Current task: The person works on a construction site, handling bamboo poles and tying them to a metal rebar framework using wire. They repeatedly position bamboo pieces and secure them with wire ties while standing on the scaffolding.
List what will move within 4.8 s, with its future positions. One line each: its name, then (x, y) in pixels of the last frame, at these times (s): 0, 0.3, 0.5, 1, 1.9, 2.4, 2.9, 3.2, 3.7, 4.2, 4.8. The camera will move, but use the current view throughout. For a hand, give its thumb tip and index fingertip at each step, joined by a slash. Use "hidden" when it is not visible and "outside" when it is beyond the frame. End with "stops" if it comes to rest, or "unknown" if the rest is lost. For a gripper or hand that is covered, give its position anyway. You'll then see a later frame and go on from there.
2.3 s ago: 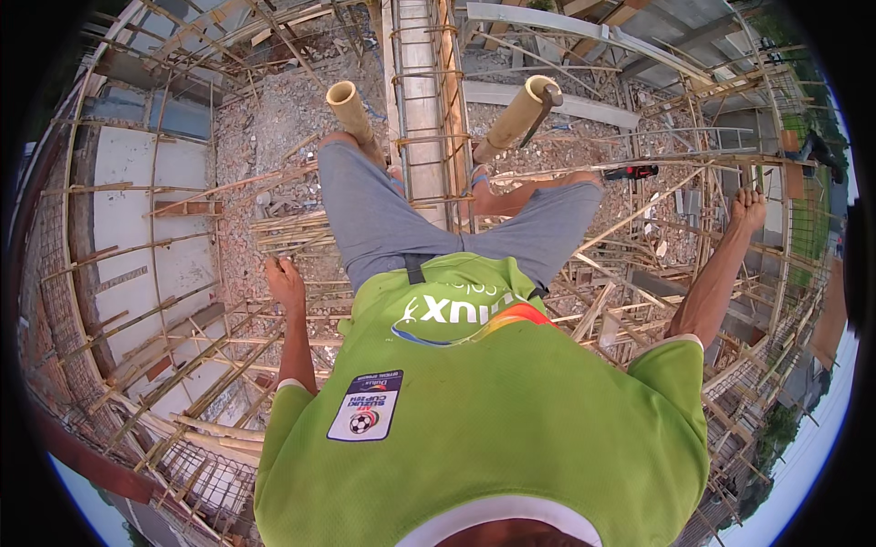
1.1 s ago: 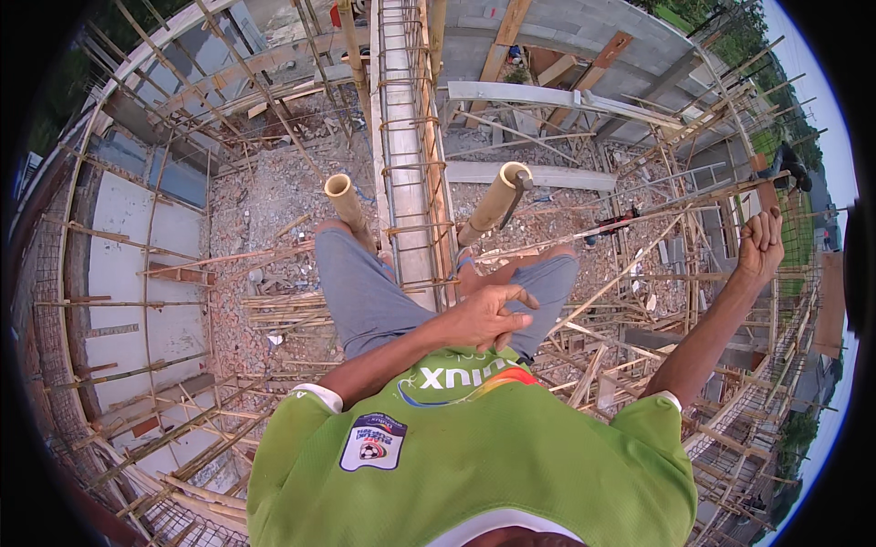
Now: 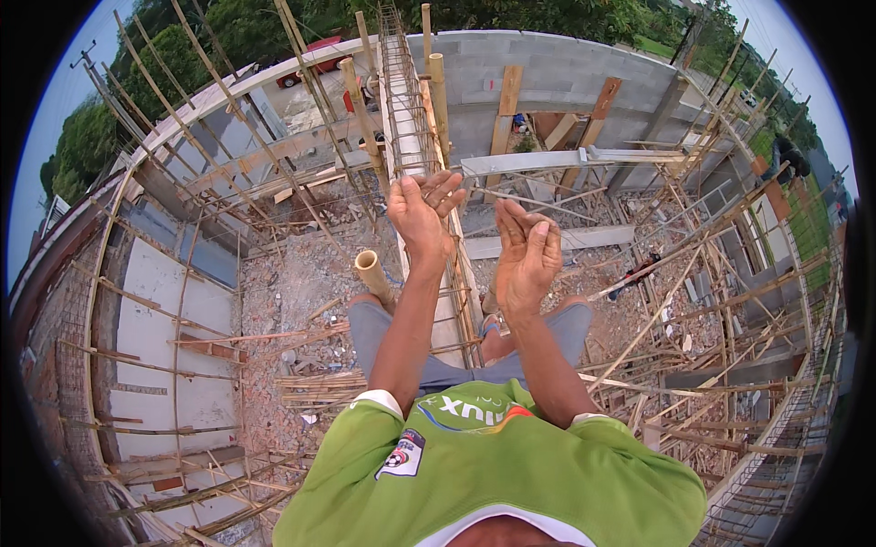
thin tie wire: (479, 191) (471, 222) (477, 227) (452, 256) (526, 223) (544, 230) (544, 222) (543, 216) (510, 213) (488, 231) (489, 236)
left hand: (403, 175)/(420, 178) (402, 180)/(418, 183) (418, 199)/(432, 199) (409, 197)/(426, 204) (518, 238)/(513, 248) (490, 272)/(502, 286) (489, 257)/(500, 266) (493, 263)/(495, 266) (482, 249)/(489, 254) (476, 236)/(483, 240) (486, 239)/(491, 239)
right hand: (545, 224)/(527, 216) (512, 261)/(499, 253) (522, 244)/(506, 242) (478, 290)/(468, 285) (557, 182)/(528, 180) (605, 167)/(589, 177) (601, 163)/(581, 169) (589, 154)/(567, 161) (543, 170)/(529, 175) (497, 217)/(490, 226) (493, 230)/(478, 237)

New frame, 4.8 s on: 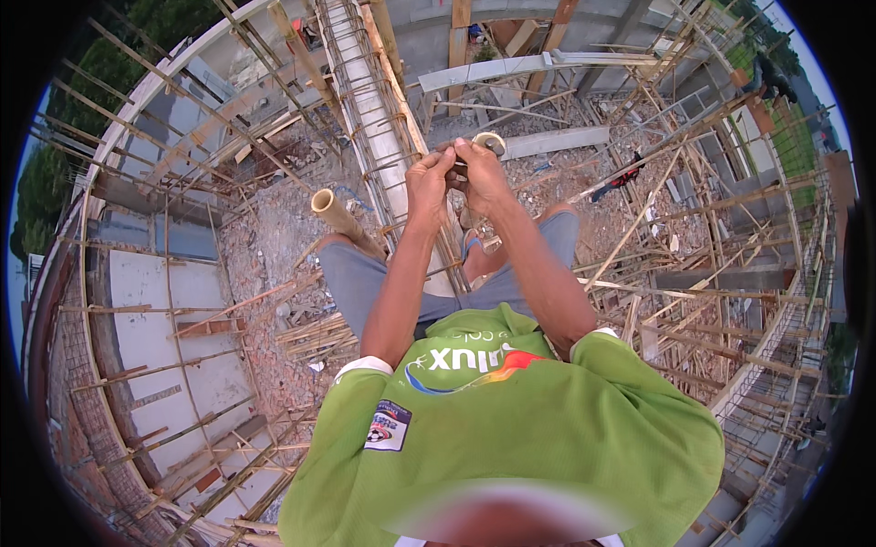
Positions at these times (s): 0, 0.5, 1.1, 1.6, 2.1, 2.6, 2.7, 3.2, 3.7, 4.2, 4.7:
thin tie wire: (454, 148) (461, 155) (465, 164) (467, 172) (441, 185) (440, 123) (430, 129) (446, 113) (454, 129) (443, 124) (431, 106)
left hand: (451, 151)/(458, 151) (464, 160)/(467, 162) (475, 170)/(476, 175) (474, 181)/(473, 187) (429, 156)/(435, 160) (216, 178)/(216, 174) (176, 197)/(177, 191) (185, 197)/(189, 184) (191, 222)/(191, 223) (188, 225)/(188, 223) (296, 145)/(315, 157)
right hand: (458, 141)/(443, 151) (463, 143)/(448, 150) (474, 146)/(455, 154) (479, 151)/(452, 164) (453, 201)/(445, 210) (690, 115)/(689, 112) (708, 130)/(704, 123) (719, 135)/(714, 127) (734, 129)/(727, 120) (728, 122)/(720, 110) (567, 89)/(552, 103)

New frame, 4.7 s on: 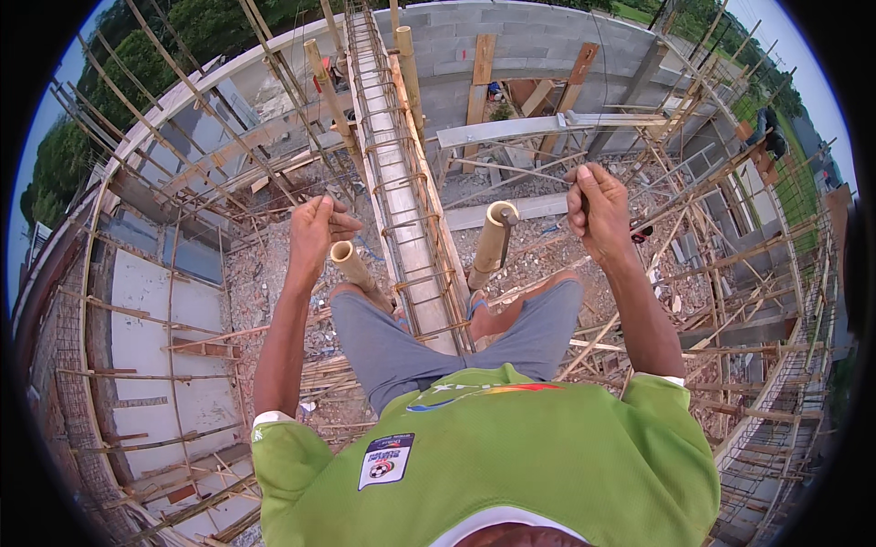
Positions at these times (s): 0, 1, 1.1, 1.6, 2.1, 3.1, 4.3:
thin tie wire: (458, 175) (477, 243) (485, 241) (505, 226) (505, 235) (427, 293) (479, 274)
left hand: (327, 195)/(343, 209) (474, 286)/(479, 306) (469, 305)/(473, 325) (428, 335)/(428, 331) (491, 286)/(484, 265) (412, 285)/(421, 300) (386, 259)/(385, 258)
right hand: (584, 167)/(569, 179) (482, 190)/(468, 201) (512, 161)/(503, 180) (571, 127)/(556, 153) (553, 150)/(536, 173) (586, 217)/(617, 213) (548, 309)/(551, 325)

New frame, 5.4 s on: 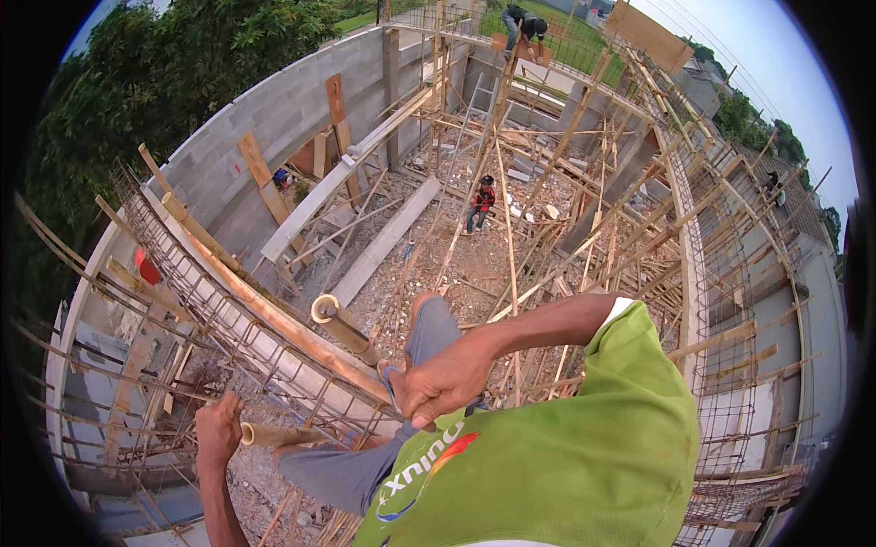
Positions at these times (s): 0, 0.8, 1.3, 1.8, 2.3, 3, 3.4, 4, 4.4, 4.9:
metal pincers: (337, 317) (337, 317) (337, 317) (337, 317) (337, 317) (337, 317) (337, 317) (330, 279) (260, 335) (277, 371)
thin tie wire: (322, 403) (328, 357) (335, 358) (335, 407) (330, 394) (278, 432) (289, 433) (301, 450) (301, 451) (305, 432)
left hand: (243, 406)/(236, 412) (246, 402)/(241, 408) (243, 410)/(238, 415) (229, 410)/(223, 411) (228, 405)/(223, 408) (274, 433)/(263, 440) (282, 438)/(295, 440) (303, 452)/(318, 451) (303, 453)/(319, 454) (309, 435)/(323, 440)
right hand: (413, 406)/(429, 401) (418, 325)/(434, 332) (435, 308)/(439, 316) (446, 395)/(462, 394) (444, 367)/(467, 367) (445, 250)/(434, 273) (374, 328)/(379, 316) (327, 306)/(324, 302) (266, 353)/(268, 349) (310, 381)/(310, 378)

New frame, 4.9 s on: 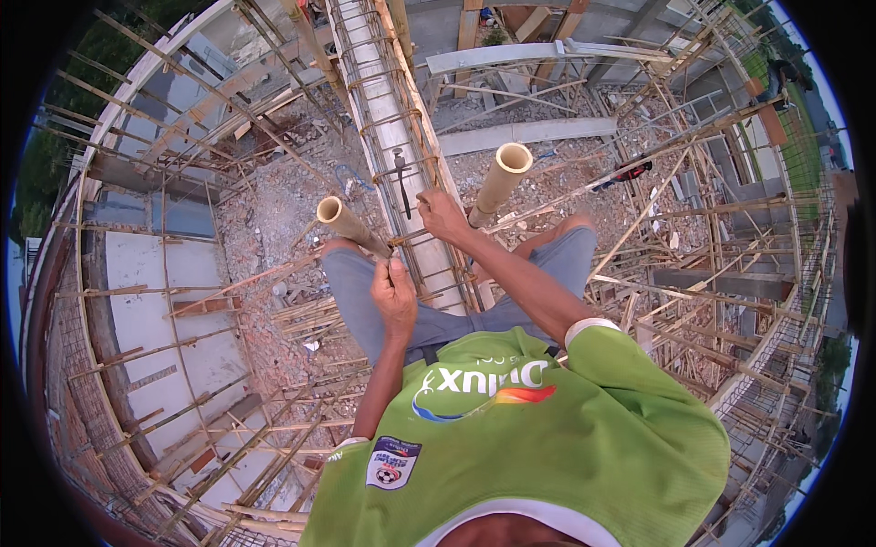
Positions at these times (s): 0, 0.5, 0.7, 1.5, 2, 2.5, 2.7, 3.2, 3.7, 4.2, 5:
thin tie wire: (393, 253) (459, 224) (464, 226) (448, 204) (446, 231) (461, 241) (459, 234) (463, 221) (456, 222) (451, 186) (446, 186)
left hand: (395, 260)/(404, 273) (458, 210)/(456, 216) (459, 208)/(457, 208) (451, 213)/(453, 217) (438, 216)/(443, 222) (452, 213)/(454, 215) (454, 212)/(455, 214) (457, 206)/(454, 210) (453, 196)/(451, 201) stops
right hand: (425, 202)/(425, 199) (475, 251)/(471, 259) (473, 249)/(468, 264) (464, 263)/(463, 275) (459, 265)/(458, 268) (467, 264)/(464, 274) (470, 259)/(466, 272) (472, 258)/(464, 272) (469, 255)/(465, 273) (466, 255)/(463, 271) (484, 260)/(486, 263)

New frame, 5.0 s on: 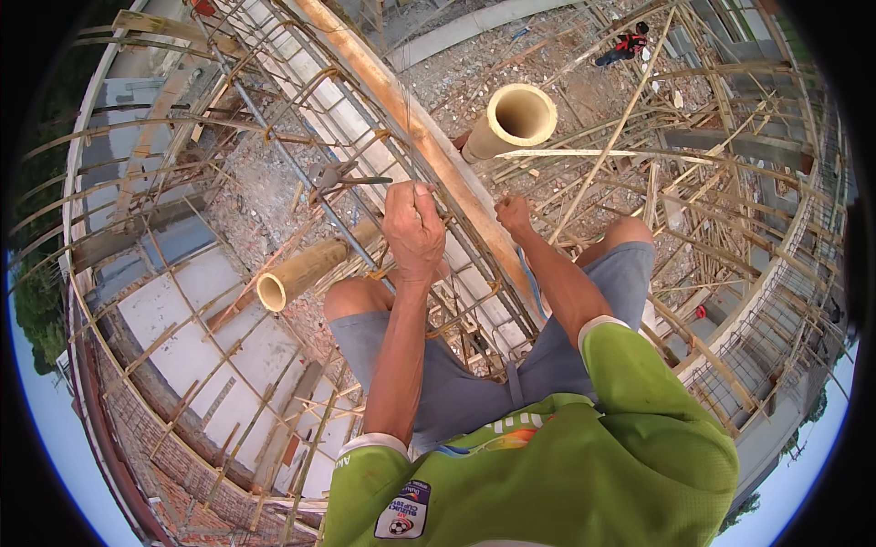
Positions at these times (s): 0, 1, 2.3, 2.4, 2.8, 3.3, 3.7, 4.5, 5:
thin tie wire: (413, 175) (489, 215) (467, 194) (473, 193) (461, 189) (454, 188) (456, 189) (398, 161) (408, 172)
left hand: (421, 188)/(427, 191) (439, 201)/(433, 202) (434, 196)/(436, 202) (439, 195)/(440, 201) (434, 195)/(434, 199) (433, 190)/(434, 190) (432, 193)/(430, 195) (415, 190)/(420, 200) (421, 189)/(427, 195)
right hand: (495, 206)/(498, 207) (465, 221)/(484, 205) (470, 224)/(488, 206) (476, 222)/(490, 202) (480, 225)/(482, 212) (480, 222)/(484, 212) (475, 217)/(473, 218) (464, 209)/(477, 213) (470, 209)/(477, 214)

